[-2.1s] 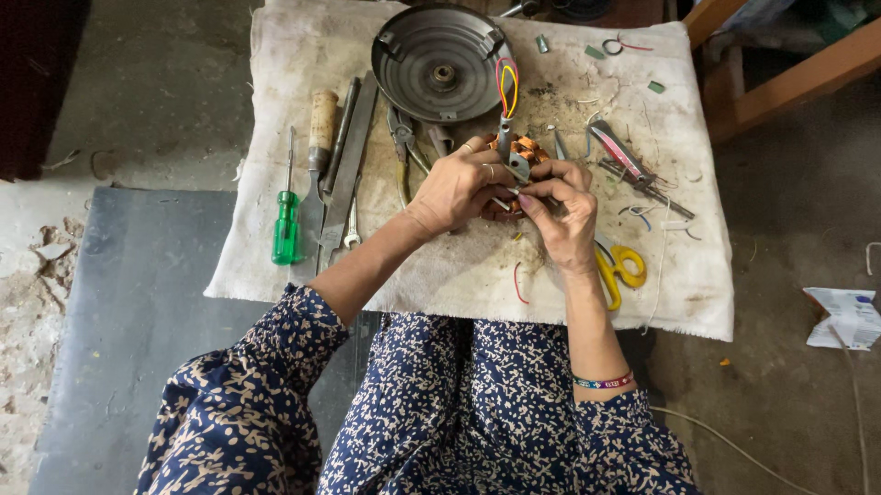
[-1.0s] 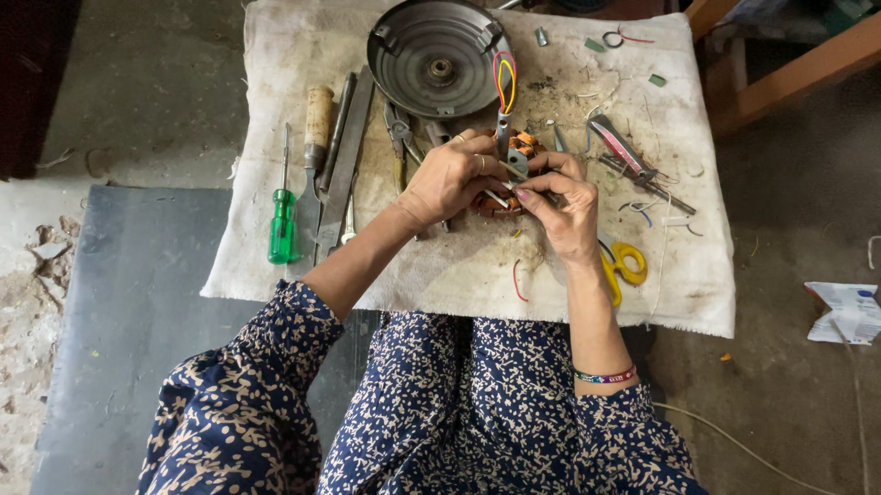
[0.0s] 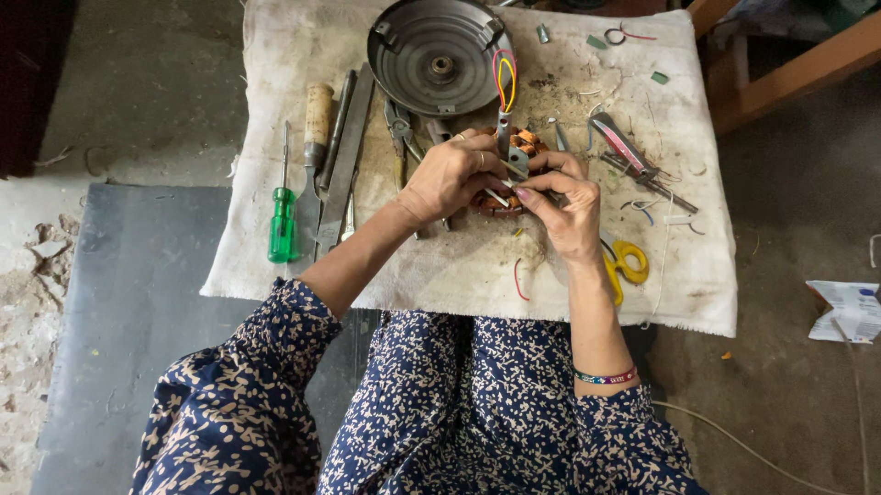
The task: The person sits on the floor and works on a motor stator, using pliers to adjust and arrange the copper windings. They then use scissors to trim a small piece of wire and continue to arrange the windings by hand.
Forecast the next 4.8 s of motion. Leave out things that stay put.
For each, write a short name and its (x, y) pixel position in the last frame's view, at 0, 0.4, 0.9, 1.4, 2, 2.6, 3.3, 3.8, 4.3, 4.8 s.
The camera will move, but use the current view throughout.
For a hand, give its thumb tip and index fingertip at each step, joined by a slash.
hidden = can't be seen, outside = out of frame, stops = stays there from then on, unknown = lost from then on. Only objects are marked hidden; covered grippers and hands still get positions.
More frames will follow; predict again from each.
copper-wound motor stator: (505, 172) (507, 171) (508, 170) (506, 172) (506, 171) (502, 169) (484, 169) stops
left hand: (497, 189)/(499, 177) (498, 191)/(501, 179) (511, 192)/(512, 179) (507, 200)/(510, 184) (505, 206)/(499, 189) (473, 182)/(481, 159) (464, 178)/(472, 160) stops
right hand: (519, 194)/(521, 185) (521, 192)/(523, 185) (523, 191)/(525, 185) (527, 194)/(526, 186) (522, 200)/(525, 187) (524, 198)/(526, 184) (485, 183)/(489, 175) (488, 168)/(492, 168) (476, 177)/(483, 170) (472, 171)/(483, 168)

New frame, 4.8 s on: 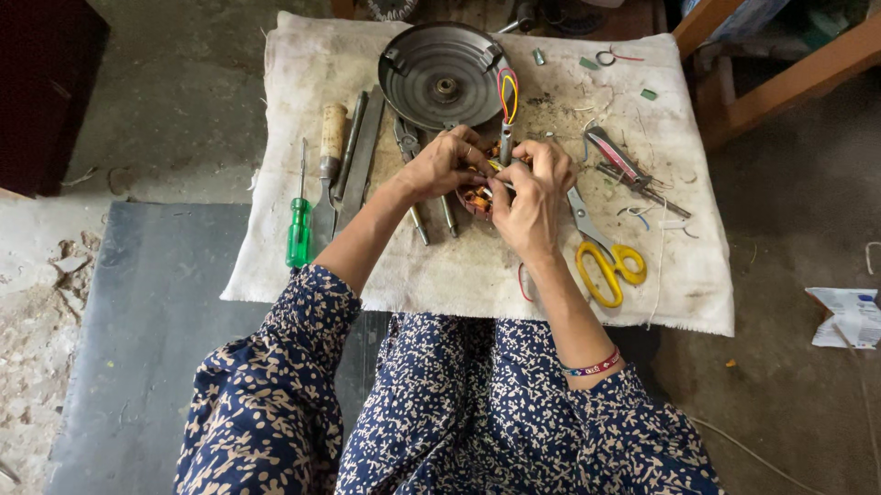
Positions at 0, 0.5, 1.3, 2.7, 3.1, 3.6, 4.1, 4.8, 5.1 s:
left hand: (483, 186)/(492, 172) (482, 184)/(491, 169) (482, 185)/(490, 170) (494, 219)/(487, 191) (488, 215)/(487, 190) (483, 214)/(474, 184) (494, 215)/(474, 173) (504, 220)/(475, 182) (496, 222)/(477, 181)
right hand: (492, 184)/(502, 181) (488, 185)/(498, 181) (493, 188)/(503, 184) (539, 208)/(533, 198) (514, 209)/(532, 183) (500, 207)/(532, 172) (501, 208)/(529, 169) (509, 200)/(523, 185) (501, 210)/(514, 179)

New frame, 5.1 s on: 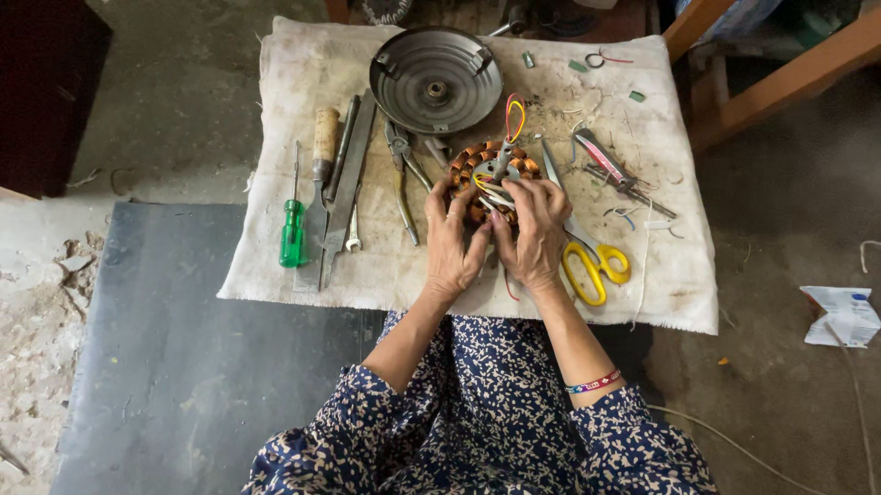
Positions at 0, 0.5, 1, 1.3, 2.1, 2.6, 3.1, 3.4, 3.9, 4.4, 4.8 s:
left hand: (489, 226)/(470, 184) (478, 209)/(483, 186) (486, 207)/(484, 190) (486, 205)/(483, 190) (486, 212)/(485, 200) (491, 213)/(486, 204) (489, 212)/(486, 201) (490, 214)/(488, 200) (485, 210)/(483, 200) stops
right hand: (493, 214)/(507, 183) (492, 214)/(510, 193) (498, 223)/(514, 197) (533, 211)/(527, 194) (526, 219)/(527, 197) (505, 232)/(514, 211) (503, 225)/(507, 202) (500, 228)/(507, 204) (496, 226)/(503, 203) (511, 218)/(514, 215) (513, 212)/(515, 211)

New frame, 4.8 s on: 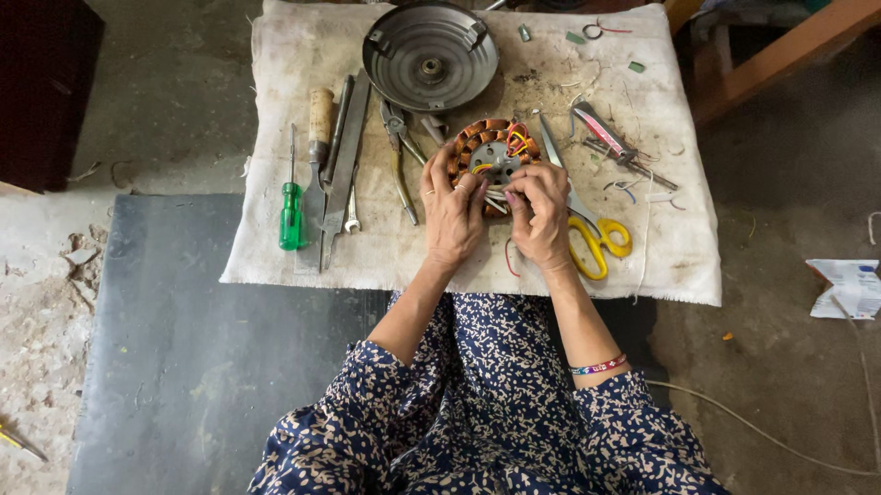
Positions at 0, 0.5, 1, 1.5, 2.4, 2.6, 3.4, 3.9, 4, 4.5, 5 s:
left hand: (484, 186)/(482, 178) (484, 182)/(478, 175) (483, 181)/(477, 178) (485, 194)/(484, 183) (481, 214)/(498, 188) (483, 218)/(497, 189) (487, 204)/(490, 191) (480, 209)/(491, 184) (477, 212)/(491, 184) (476, 215)/(492, 183) (471, 217)/(486, 184)
right hand: (507, 191)/(509, 190) (497, 198)/(503, 193) (502, 194)/(506, 193) (503, 197)/(507, 194) (508, 195)/(507, 189) (509, 196)/(505, 190) (500, 208)/(500, 186) (501, 205)/(500, 187) (503, 204)/(501, 187) (499, 206)/(499, 186) (497, 212)/(504, 182)

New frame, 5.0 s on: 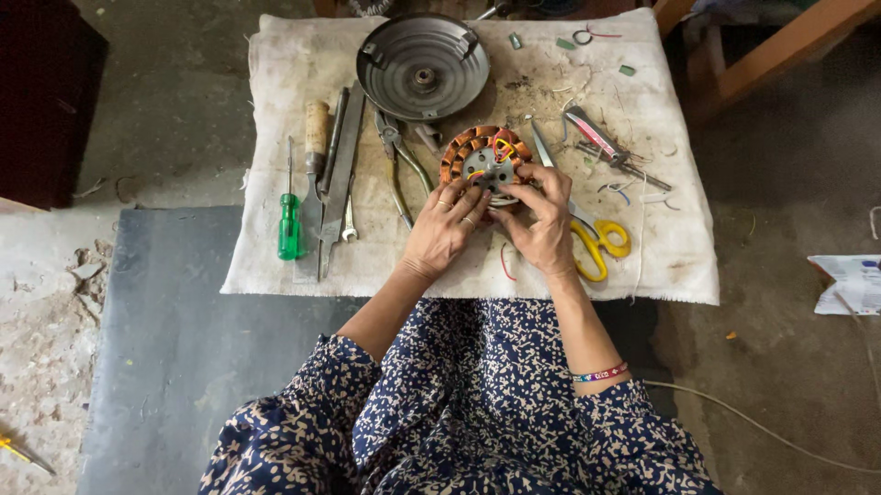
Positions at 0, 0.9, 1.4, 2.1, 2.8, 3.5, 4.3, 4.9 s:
thin white string: (643, 245) (643, 245) (643, 245) (643, 245) (643, 245) (643, 245) (665, 268) (518, 274)
right hand: (497, 217)/(503, 187) (498, 213)/(509, 178) (572, 188)/(592, 159) (568, 182)/(580, 159) (543, 182)/(544, 170) (532, 194)/(537, 180) (627, 203)/(636, 208) (502, 217)/(503, 226)

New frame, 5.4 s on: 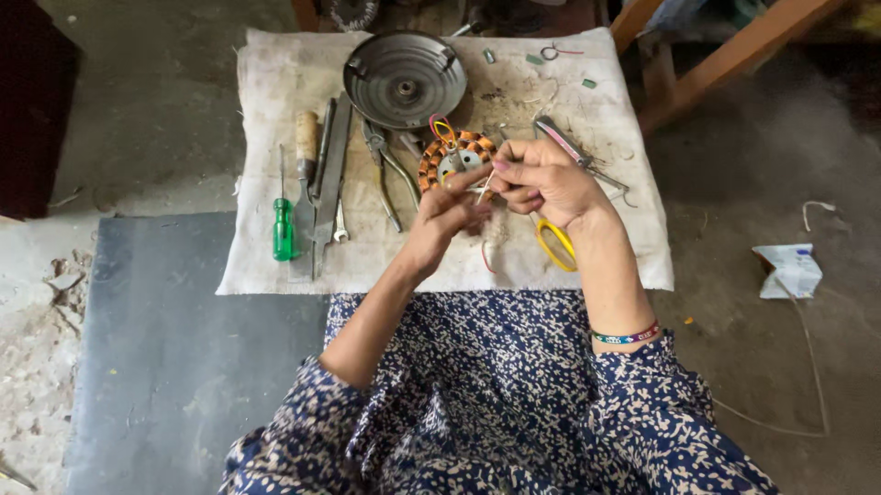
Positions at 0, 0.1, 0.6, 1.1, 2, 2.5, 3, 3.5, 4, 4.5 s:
thin white string: (486, 186) (486, 192) (477, 231) (483, 230) (461, 236) (466, 230) (455, 198) (465, 214) (459, 226) (466, 225)
left hand: (479, 209)/(491, 171) (467, 218)/(478, 225) (444, 235)/(446, 249) (445, 247)/(444, 259) (454, 235)/(459, 236) (460, 230)/(466, 229) (417, 178)/(418, 183) (437, 197)/(438, 201) (455, 215)/(452, 230) (459, 218)/(457, 229)
right hand: (505, 162)/(509, 169) (505, 173)/(511, 175) (510, 225)/(509, 220) (524, 206)/(521, 213) (463, 233)/(457, 232) (468, 232)/(466, 231) (489, 214)/(484, 209) (510, 207)/(515, 191) (466, 229)/(466, 226) (469, 226)/(472, 227)

